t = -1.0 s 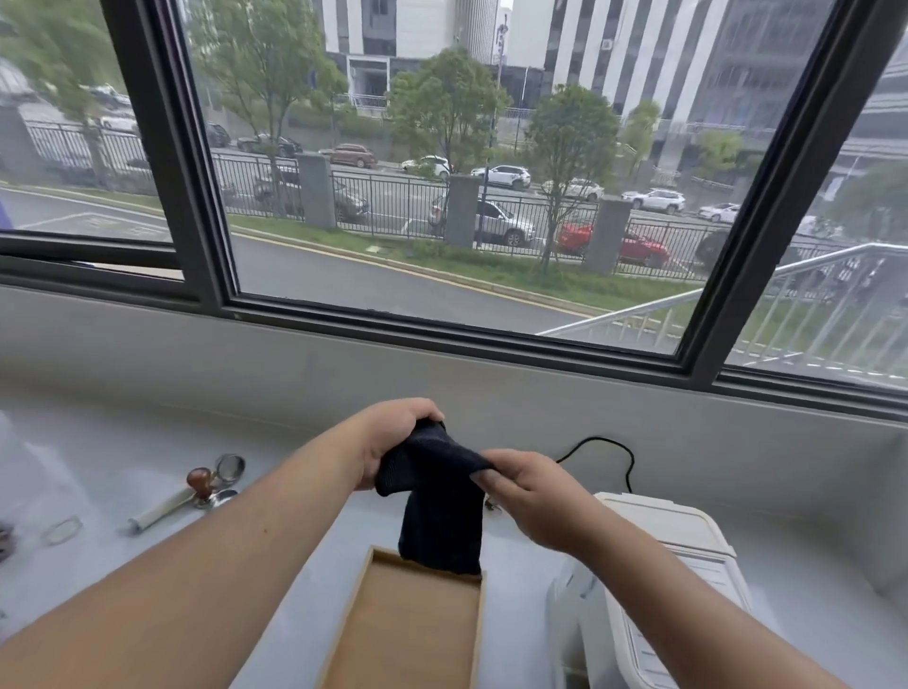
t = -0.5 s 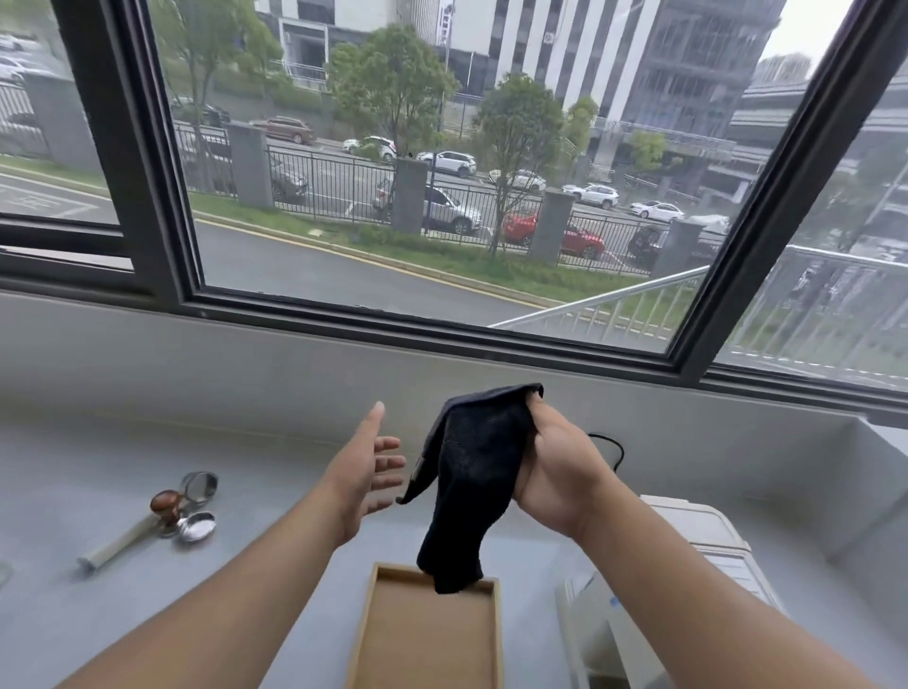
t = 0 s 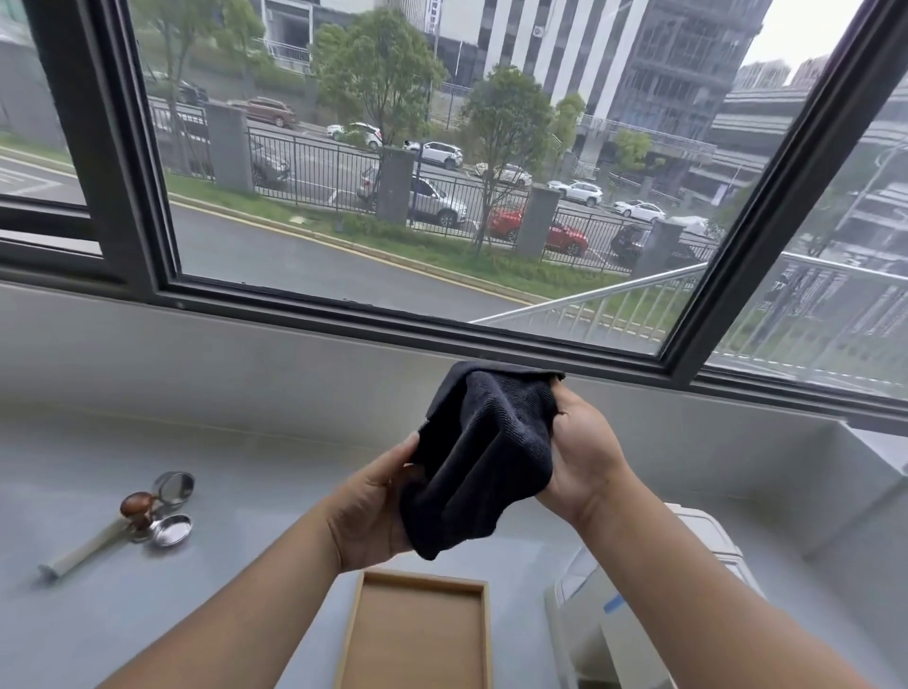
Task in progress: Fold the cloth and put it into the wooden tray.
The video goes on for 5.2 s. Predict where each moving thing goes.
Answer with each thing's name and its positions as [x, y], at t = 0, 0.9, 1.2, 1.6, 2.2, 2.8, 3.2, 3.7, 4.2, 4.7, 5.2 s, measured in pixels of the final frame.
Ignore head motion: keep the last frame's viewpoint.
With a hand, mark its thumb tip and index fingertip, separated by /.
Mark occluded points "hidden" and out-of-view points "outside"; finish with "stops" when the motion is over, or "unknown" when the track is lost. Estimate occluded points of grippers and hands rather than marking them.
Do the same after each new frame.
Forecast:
dark navy cloth: [480, 455] [450, 494] [452, 481] [467, 485] [458, 529] [462, 509] [457, 503] [464, 483] [465, 491] [477, 483] [471, 497]
left hand: [429, 434]/[463, 464] [375, 478]/[377, 463] [371, 466]/[368, 473] [380, 500]/[371, 504] [469, 504]/[467, 490] [465, 427]/[485, 439] [458, 420]/[477, 435] [434, 474]/[393, 411] [433, 462]/[434, 464] [455, 440]/[445, 435] [442, 470]/[438, 471]
right hand: [538, 374]/[484, 379] [523, 462]/[516, 433] [530, 443]/[525, 446] [510, 415]/[507, 425] [463, 437]/[454, 445] [539, 429]/[478, 499] [499, 462]/[469, 450] [494, 469]/[503, 438] [500, 471]/[496, 472] [518, 428]/[501, 438] [497, 498]/[492, 471]

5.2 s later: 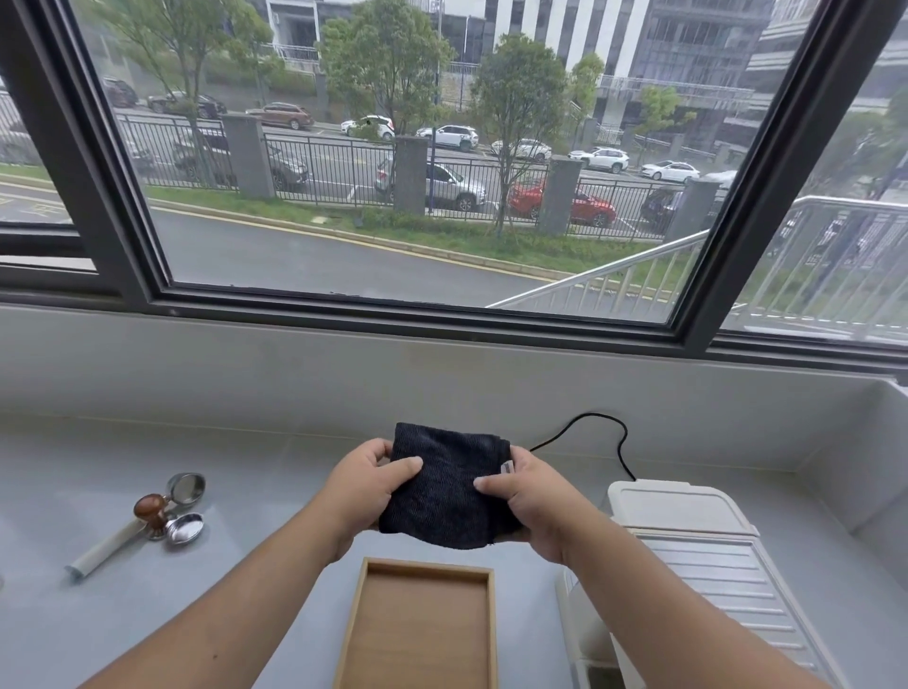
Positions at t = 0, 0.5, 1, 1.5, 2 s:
dark navy cloth: [448, 486] [441, 546] [428, 617] [419, 646] [417, 652]
left hand: [417, 460]/[414, 461] [402, 532]/[408, 519] [391, 601]/[395, 586] [386, 626]/[383, 614] [384, 633]/[377, 622]
right hand: [476, 486]/[471, 458] [475, 539]/[473, 526] [462, 607]/[457, 589] [451, 631]/[452, 617] [454, 641]/[453, 630]

